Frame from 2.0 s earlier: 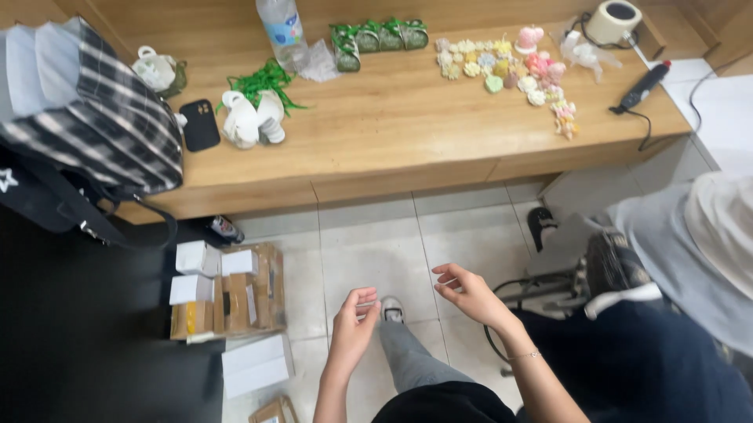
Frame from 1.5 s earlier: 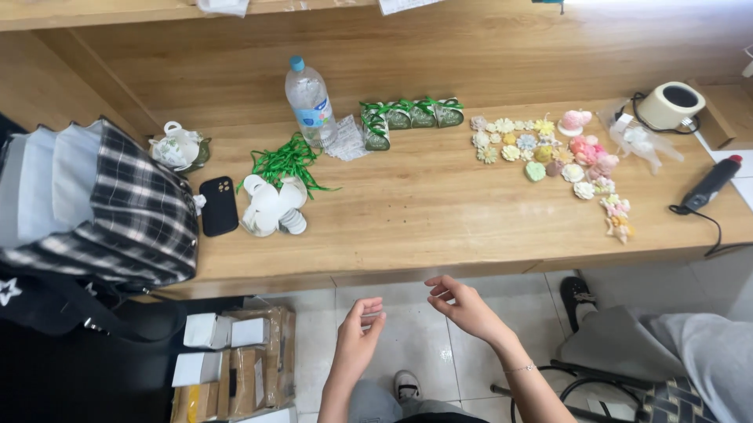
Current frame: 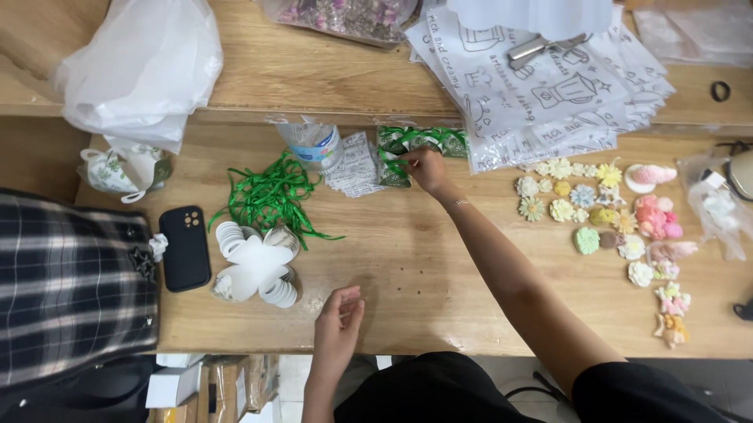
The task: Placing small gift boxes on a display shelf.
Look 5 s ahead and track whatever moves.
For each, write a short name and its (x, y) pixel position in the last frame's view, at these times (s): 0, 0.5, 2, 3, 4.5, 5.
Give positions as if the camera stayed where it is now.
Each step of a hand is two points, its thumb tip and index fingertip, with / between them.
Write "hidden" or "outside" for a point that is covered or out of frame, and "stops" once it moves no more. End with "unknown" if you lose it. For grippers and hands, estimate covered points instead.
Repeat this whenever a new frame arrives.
green and white gift box with ribbon: (393, 169) (395, 200) outside outside outside outside
left hand: (360, 303)/(357, 291) (363, 311)/(359, 299) outside outside outside outside
right hand: (402, 166)/(400, 156) (397, 179)/(397, 179) outside outside outside outside

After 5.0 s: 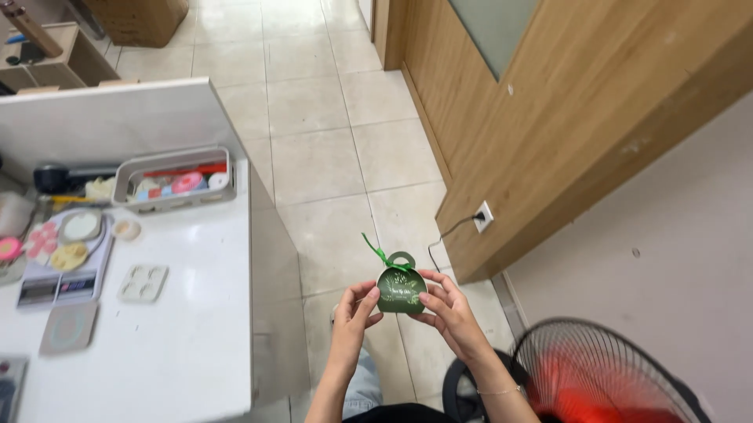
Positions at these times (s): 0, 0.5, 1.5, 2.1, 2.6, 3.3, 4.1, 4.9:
green and white gift box with ribbon: (401, 288) (354, 126) outside outside outside outside outside outside
left hand: (373, 292)/(374, 284) (332, 125)/(328, 129) outside outside outside outside outside outside
right hand: (424, 293)/(419, 272) (369, 119)/(368, 116) outside outside outside outside outside outside

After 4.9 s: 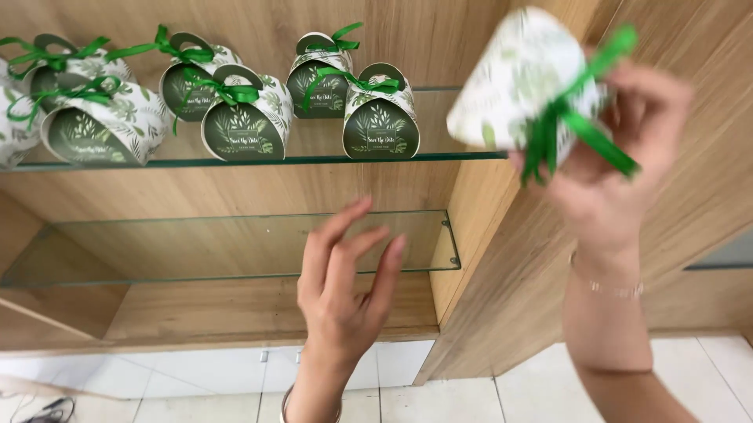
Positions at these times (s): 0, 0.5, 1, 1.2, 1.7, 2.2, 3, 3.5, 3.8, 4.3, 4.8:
green and white gift box with ribbon: (529, 92) (456, 15) (445, 76) (445, 77) (426, 85) hidden hidden hidden hidden hidden hidden
left hand: (397, 240)/(382, 229) (440, 153)/(408, 91) (424, 156)/(394, 96) (423, 156)/(392, 95) (427, 288)/(376, 211) outside/(455, 398) outside outside outside outside outside
right hand: (511, 159)/(604, 84) (470, 52)/outside (467, 75)/(458, 45) (465, 73)/(462, 42) (458, 209)/(501, 163) outside outside outside outside outside outside

